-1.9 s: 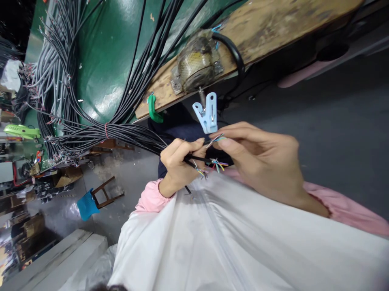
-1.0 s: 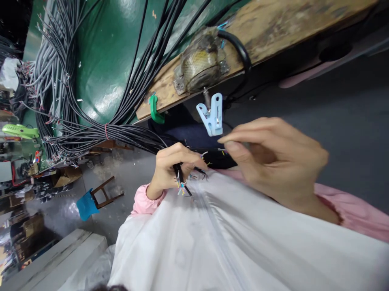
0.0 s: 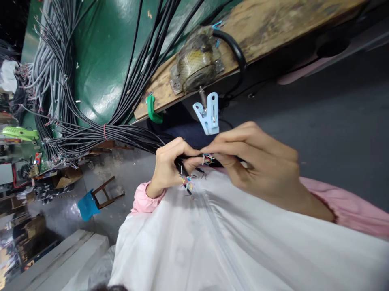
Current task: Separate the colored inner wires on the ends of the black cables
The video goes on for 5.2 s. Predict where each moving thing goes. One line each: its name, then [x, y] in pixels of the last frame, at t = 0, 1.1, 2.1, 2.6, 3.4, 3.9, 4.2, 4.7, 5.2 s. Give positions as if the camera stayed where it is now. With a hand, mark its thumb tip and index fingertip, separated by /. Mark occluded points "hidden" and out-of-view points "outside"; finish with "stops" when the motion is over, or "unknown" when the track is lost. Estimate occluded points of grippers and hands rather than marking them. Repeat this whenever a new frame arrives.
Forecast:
left hand: [219, 166]/[200, 162] [217, 163]/[203, 159] [217, 164]/[204, 158] [213, 163]/[200, 159] [221, 137]/[206, 144] [228, 144]/[202, 151] [219, 165]/[207, 151] [202, 159]/[205, 145] [211, 158]/[207, 149]
right hand: [213, 147]/[202, 155] [212, 144]/[208, 154] [214, 144]/[209, 153] [208, 147]/[194, 156] [212, 93]/[191, 120] [228, 100]/[200, 128] [236, 136]/[224, 145] [199, 145]/[194, 150] [213, 143]/[206, 147]

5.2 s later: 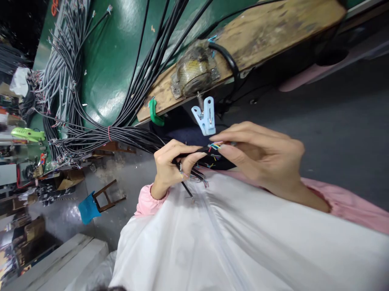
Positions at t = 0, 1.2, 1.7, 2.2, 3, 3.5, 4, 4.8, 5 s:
left hand: [211, 157]/[207, 150] [209, 153]/[201, 158] [216, 155]/[207, 154] [207, 164]/[215, 160] [218, 163]/[204, 163] [218, 149]/[197, 153] [225, 151]/[202, 153] [209, 159]/[202, 148] [211, 156]/[205, 146]
right hand: [212, 143]/[205, 147] [215, 139]/[213, 147] [206, 141]/[210, 152] [206, 146]/[210, 162] [215, 146]/[212, 156] [204, 97]/[187, 122] [222, 93]/[199, 129] [204, 146]/[201, 153] [205, 147]/[200, 151]

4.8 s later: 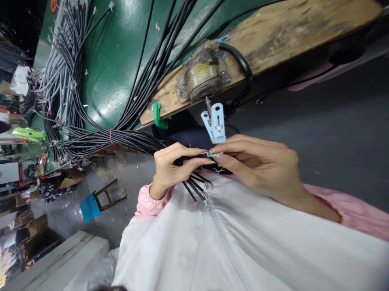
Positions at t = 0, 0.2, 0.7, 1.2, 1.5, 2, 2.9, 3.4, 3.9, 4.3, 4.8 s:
left hand: [216, 167]/[208, 155] [219, 164]/[211, 154] [224, 165]/[210, 156] [226, 160]/[210, 155] [223, 154]/[211, 156] [223, 151]/[205, 153] [211, 170]/[215, 167] [198, 171]/[197, 177] [212, 171]/[206, 162] [213, 176]/[203, 165] [222, 171]/[210, 166]
right hand: [210, 154]/[207, 161] [212, 155]/[207, 159] [218, 151]/[215, 160] [220, 152]/[216, 158] [222, 149]/[217, 157] [225, 143]/[215, 149] [203, 161]/[203, 169] [213, 154]/[206, 161] [206, 158]/[203, 170] [218, 153]/[209, 161] [219, 156]/[210, 165]

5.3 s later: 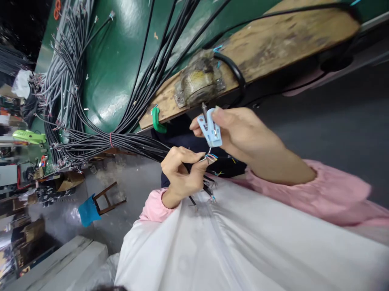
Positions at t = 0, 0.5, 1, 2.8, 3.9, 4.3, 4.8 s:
bundle of black cables: [148, 147] [149, 147] [142, 147] [130, 169] [139, 125] [145, 134] [147, 132]
left hand: [219, 155]/[207, 161] [226, 153]/[210, 158] [204, 167]/[199, 154] unknown
right hand: [216, 111]/[196, 132] [220, 102]/[191, 135] [193, 163]/[177, 149] [154, 199]/[156, 195] [163, 169]/[172, 172] [175, 182]/[176, 180] [211, 151]/[210, 152]

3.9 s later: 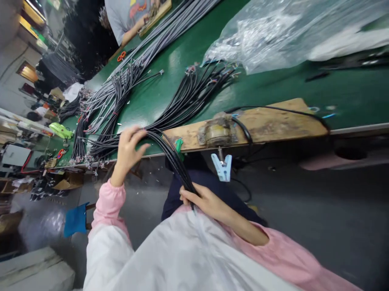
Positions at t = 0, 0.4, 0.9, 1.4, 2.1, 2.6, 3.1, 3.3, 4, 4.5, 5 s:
bundle of black cables: [165, 145] [166, 155] [166, 154] [165, 153] [162, 152] [164, 154] [164, 153] [164, 153] [163, 154] [161, 153] [160, 153]
left hand: [148, 144]/[143, 136] [189, 190]/[187, 190] [206, 200]/[203, 205] unknown
right hand: [178, 187]/[183, 194] [183, 206]/[184, 205] [223, 189]/[221, 191] [224, 191]/[223, 189] [210, 184]/[203, 184] [219, 184]/[214, 190] [223, 187]/[220, 195] [224, 186]/[218, 192] [217, 186]/[215, 191] [231, 192]/[221, 196] [214, 190]/[216, 197]

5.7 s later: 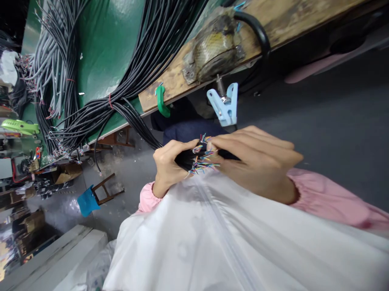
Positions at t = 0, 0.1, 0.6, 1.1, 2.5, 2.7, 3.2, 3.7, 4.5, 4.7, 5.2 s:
left hand: [211, 163]/[202, 144] [212, 164]/[201, 145] [215, 166]/[203, 146] [216, 171]/[212, 162] [218, 156]/[206, 148] [215, 162]/[209, 145] [225, 164]/[210, 160] [212, 159]/[198, 158] [216, 161]/[214, 134] [217, 161]/[213, 143] [207, 157]/[198, 149]
right hand: [205, 142]/[200, 150] [210, 137]/[202, 148] [204, 141]/[201, 148] [211, 144]/[205, 155] [225, 133]/[217, 140] [212, 140]/[210, 147] [220, 149]/[217, 158] [208, 147]/[193, 156] [212, 148]/[207, 150] [215, 146]/[211, 155] [204, 147]/[201, 138]

